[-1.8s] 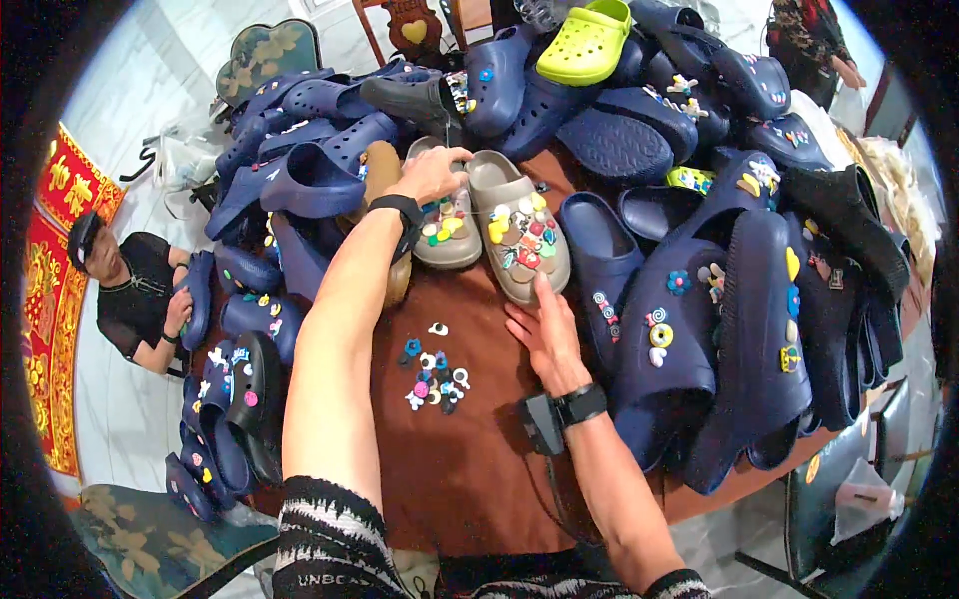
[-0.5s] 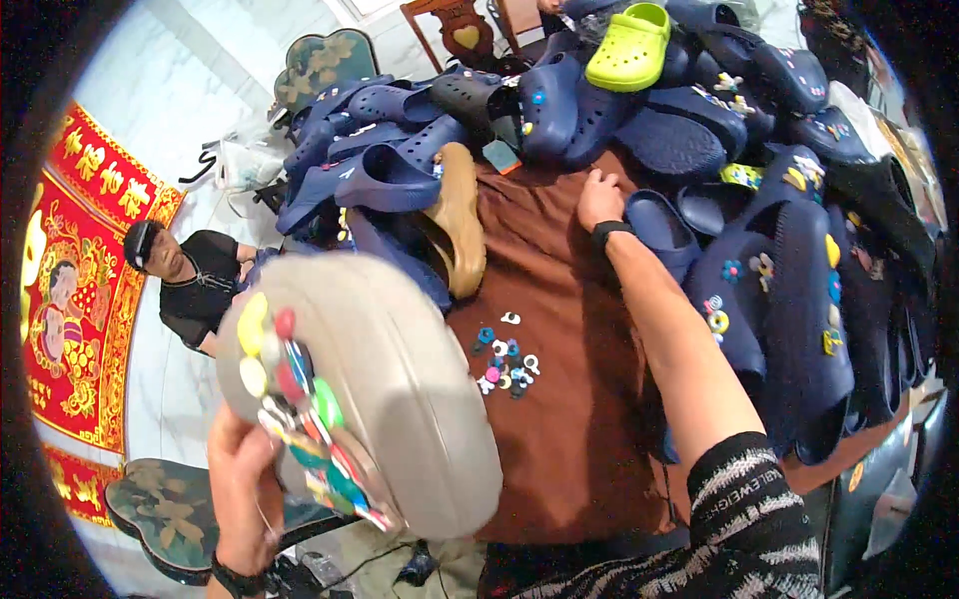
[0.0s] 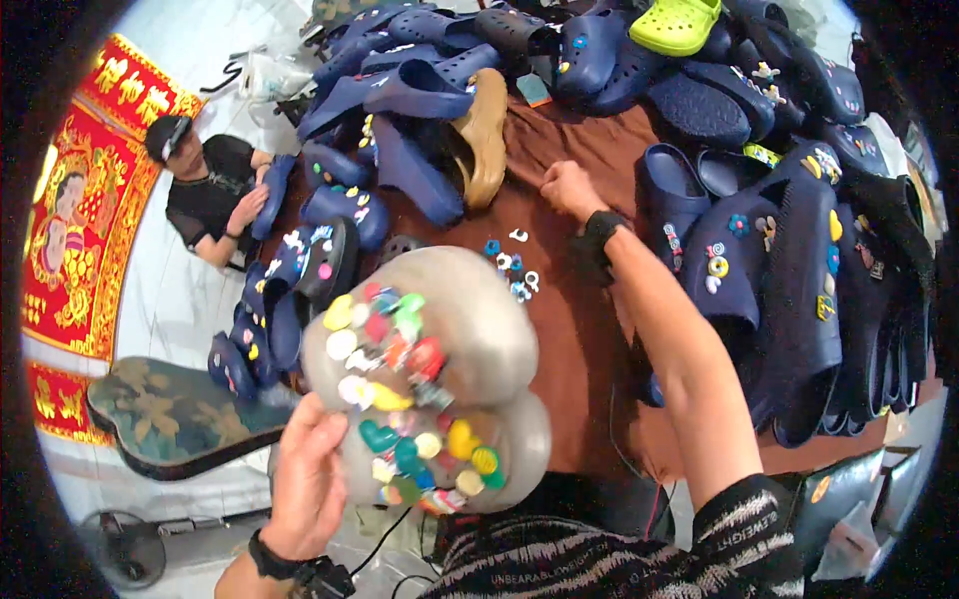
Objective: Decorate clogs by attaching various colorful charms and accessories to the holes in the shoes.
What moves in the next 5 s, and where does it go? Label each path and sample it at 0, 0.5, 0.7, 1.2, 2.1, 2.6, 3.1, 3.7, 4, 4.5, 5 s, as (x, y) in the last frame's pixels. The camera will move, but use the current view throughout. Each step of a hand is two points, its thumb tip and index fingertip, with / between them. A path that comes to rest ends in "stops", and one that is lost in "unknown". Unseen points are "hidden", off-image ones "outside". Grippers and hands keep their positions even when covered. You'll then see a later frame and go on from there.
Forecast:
beige slide with red and yellow charms: (420, 329) (464, 391) (475, 374) (448, 370) (469, 393) stops
beige slide with green and yellow charms: (442, 452) (519, 439) (523, 463) (531, 444) (536, 417) (537, 418) (536, 419) (538, 418) (547, 410) (541, 422) (542, 420)
round green and yellow charm: (484, 460) (484, 460) (484, 460) (484, 460) (530, 373) (522, 373) (516, 375) (521, 374) (542, 357) hidden hidden
left hand: (346, 419)/(349, 380) (450, 432)/(451, 415) (496, 440)/(493, 418) (441, 420)/(423, 392) (508, 430)/(481, 394) (510, 436)/(486, 398) (511, 434)/(487, 402) stops
right hand: (545, 188)/(549, 186) (545, 301)/(551, 310) (555, 349)/(562, 342) (592, 358)/(599, 335) (575, 359)/(574, 337) (566, 353)/(564, 333) (563, 350)/(564, 343) (568, 342)/(570, 339) (586, 318)/(586, 320) (547, 346)/(538, 331) (547, 346)/(544, 333)

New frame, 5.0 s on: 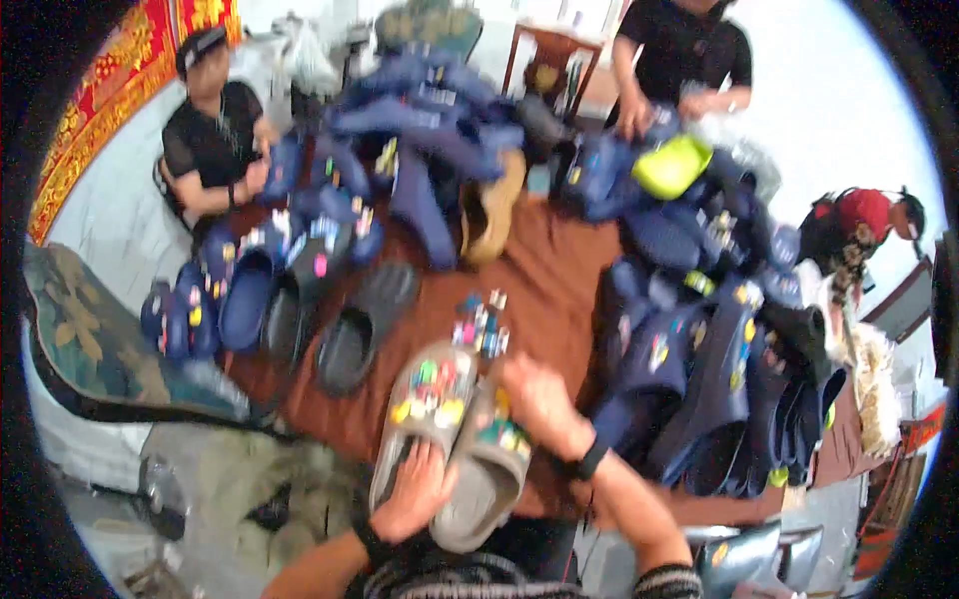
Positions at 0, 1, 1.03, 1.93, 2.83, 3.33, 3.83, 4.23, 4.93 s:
beige slide with red and yellow charms: (423, 416) (424, 411) (429, 410) (483, 273) (595, 236) stops
beige slide with green and yellow charms: (487, 457) (492, 446) (497, 445) (482, 366) (533, 251) stops
black clog with holes: (364, 326) (364, 326) (364, 326) (364, 326) (364, 326) (364, 326) (423, 378) (471, 424) (457, 414)
round green and yellow charm: hidden (513, 355) (531, 360) (549, 448) (532, 450) (510, 434) (543, 415) (541, 395) (513, 385)
left hand: (458, 464)/(439, 436) (464, 464)/(444, 439) (463, 462)/(443, 437) (452, 329)/(473, 313) (465, 242)/(487, 224) (322, 358)/(312, 327) (365, 399)/(366, 361) (430, 439)/(436, 413) (486, 414)/(494, 399)
right hand: (508, 390)/(510, 378) (513, 356)/(512, 345) (529, 362)/(528, 351) (534, 450)/(536, 444) (519, 456)/(520, 450) (502, 435)/(502, 430) (538, 410)/(534, 411) (535, 393)/(532, 390) (508, 391)/(516, 386)

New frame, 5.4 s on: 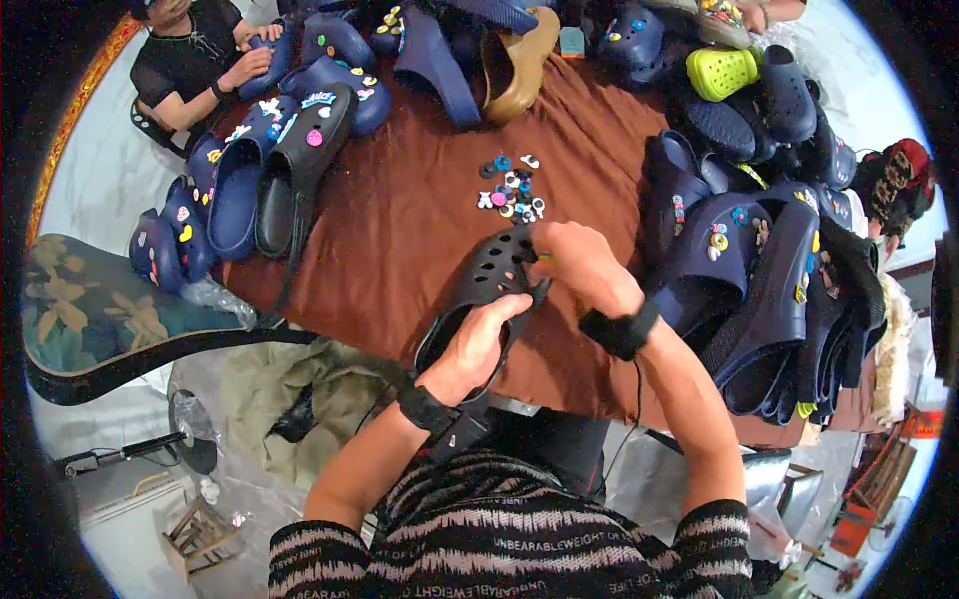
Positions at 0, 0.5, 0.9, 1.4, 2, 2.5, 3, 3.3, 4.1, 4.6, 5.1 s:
beige slide with red and yellow charms: (716, 21) (716, 21) (716, 21) (716, 21) (716, 21) (641, 126) (649, 122) (659, 110) (329, 206) (421, 237) (396, 240)
beige slide with green and yellow charms: (573, 111) (573, 111) (573, 111) (573, 111) (573, 111) (585, 87) (586, 76) (580, 29) (448, 117) (497, 139) (497, 139)
black clog with holes: (479, 299) (492, 297) (489, 299) (490, 291) (511, 307) (511, 307) (511, 307) (511, 307) (511, 307) (509, 323) (539, 332)
round green and yellow charm: (541, 258) (561, 255) (554, 264) (553, 254) (585, 262) stops
left hand: (521, 301)/(533, 284) (525, 289)/(540, 271) (518, 302)/(534, 287) (521, 291)/(538, 281) (496, 313)/(501, 290) (583, 145)/(547, 96) (581, 113)/(549, 88) (529, 26)/(539, 32) outside (385, 288)/(329, 247) (354, 252)/(353, 187)
right hand: (540, 270)/(546, 258) (559, 244)/(559, 245) (544, 260)/(553, 260) (543, 254)/(561, 242) (671, 143)/(685, 132) (638, 124)/(650, 116) (637, 122)/(659, 110) (650, 79)/(644, 76) (437, 187)/(396, 182) (516, 327)/(544, 276) (547, 305)/(554, 265)

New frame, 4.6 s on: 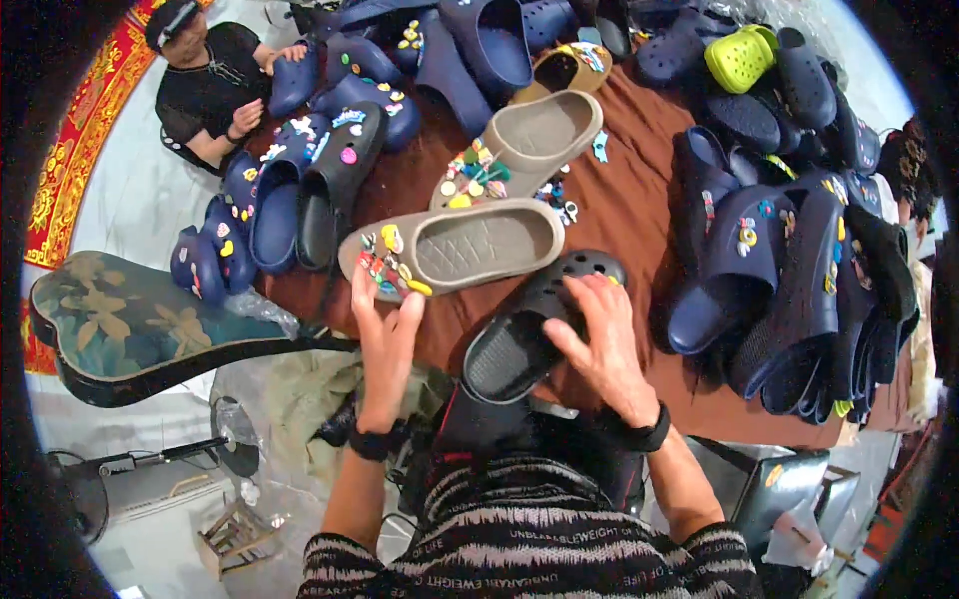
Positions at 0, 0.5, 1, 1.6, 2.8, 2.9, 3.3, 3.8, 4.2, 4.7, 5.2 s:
beige slide with red and yellow charms: (450, 249) (426, 250) (384, 190) (400, 247) stops
beige slide with green and yellow charms: (517, 150) (517, 150) (539, 169) (462, 272) (469, 262) (465, 259) (468, 253) (467, 263) stops
black clog with holes: (536, 326) (562, 334) (562, 334) (562, 334) (562, 334) (562, 334) (562, 334) (571, 311) (568, 307) (567, 309) (565, 316)
orange and white square charm: hidden hidden hidden hidden (509, 261) (510, 273) (624, 219) (592, 246) (593, 253) (595, 244) (600, 251)
left hand: (420, 298)/(364, 261) (389, 265)/(384, 204) (338, 199)/(349, 140) (371, 232)/(390, 195) (471, 237)/(474, 229) (469, 235)/(472, 226) (472, 262)/(473, 242) (573, 308)/(588, 306) (579, 300)/(589, 288) (579, 295)/(590, 283) (570, 324)/(591, 320)
right hand: (547, 331)/(572, 280) (575, 308)/(581, 269) (522, 192)/(525, 189) (466, 304)/(470, 300) (514, 262)/(519, 253) (513, 267)/(520, 257) (619, 212)/(631, 220) (591, 241)/(599, 246) (592, 260)/(612, 246) (599, 243)/(612, 237) (584, 223)/(589, 212)

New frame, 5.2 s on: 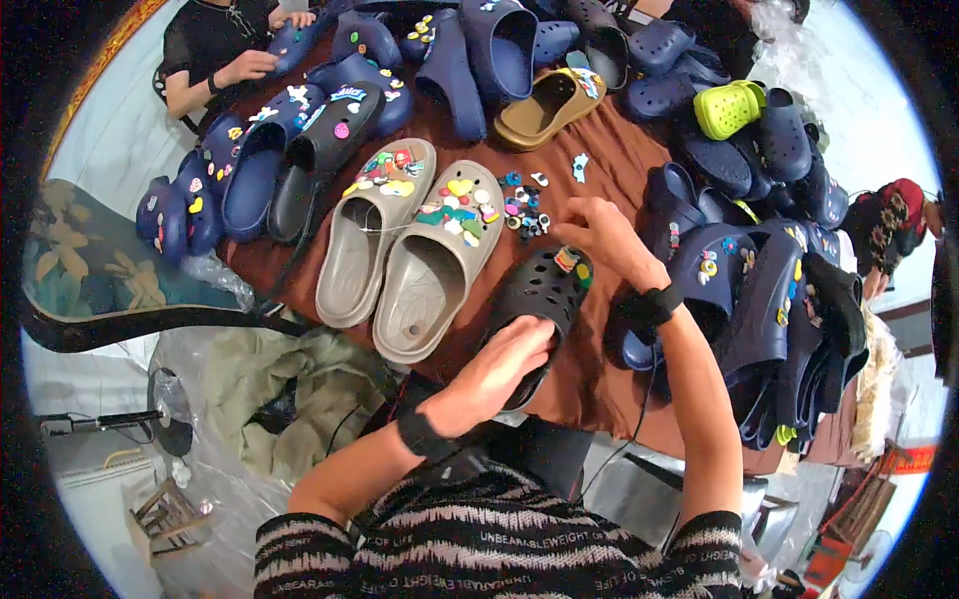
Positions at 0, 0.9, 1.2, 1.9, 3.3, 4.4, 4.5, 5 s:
small black and red charm: hidden (483, 202) (538, 208) (550, 239) (552, 253) (547, 260) (549, 260) (520, 241)
left hand: (537, 325)/(556, 325) (457, 249)/(459, 232) (471, 236)/(472, 224) (538, 325)/(547, 317) (540, 287)/(559, 285) (547, 299)/(555, 287) (550, 296)/(559, 286) (546, 286)/(554, 281)
right hand: (560, 232)/(565, 223) (489, 210)/(494, 219) (542, 200)/(545, 198) (554, 240)/(563, 239) (553, 251)/(561, 247) (549, 262)/(566, 255) (551, 255)/(568, 248) (565, 241)/(568, 238)

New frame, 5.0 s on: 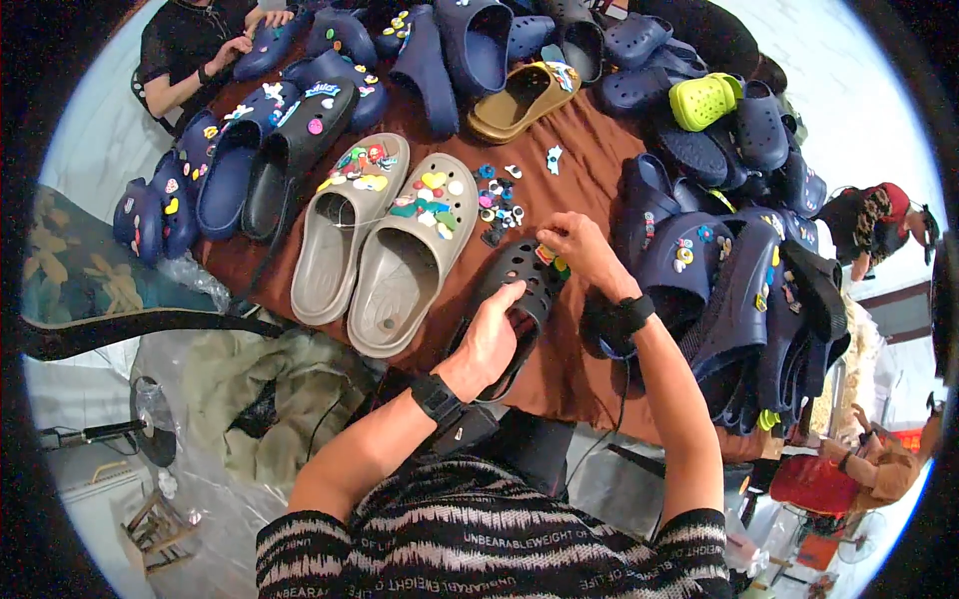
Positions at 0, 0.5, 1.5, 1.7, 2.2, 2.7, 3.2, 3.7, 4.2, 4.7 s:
small black and red charm: (491, 237) (485, 235) (511, 225) (520, 215) (516, 262) (515, 264) (517, 257) stops
small round charm: hidden hidden hidden hidden hidden hidden (458, 188) (442, 210) (456, 210) (529, 225)
left hand: (518, 280)/(527, 275) (522, 286)/(535, 281) (520, 283)/(533, 276) (523, 282)/(535, 277) (518, 282)/(529, 276) (523, 285)/(535, 279) (433, 280)/(438, 266) (422, 227)/(434, 217) (417, 225)/(428, 216) (486, 333)/(501, 322)
right hand: (537, 236)/(540, 232) (488, 238)/(494, 223) (512, 216)/(511, 213) (526, 213)/(528, 212) (516, 254)/(522, 252) (518, 254)/(524, 235) (465, 194)/(460, 182) (457, 234)/(434, 212) (465, 230)/(462, 218) (532, 232)/(536, 229)

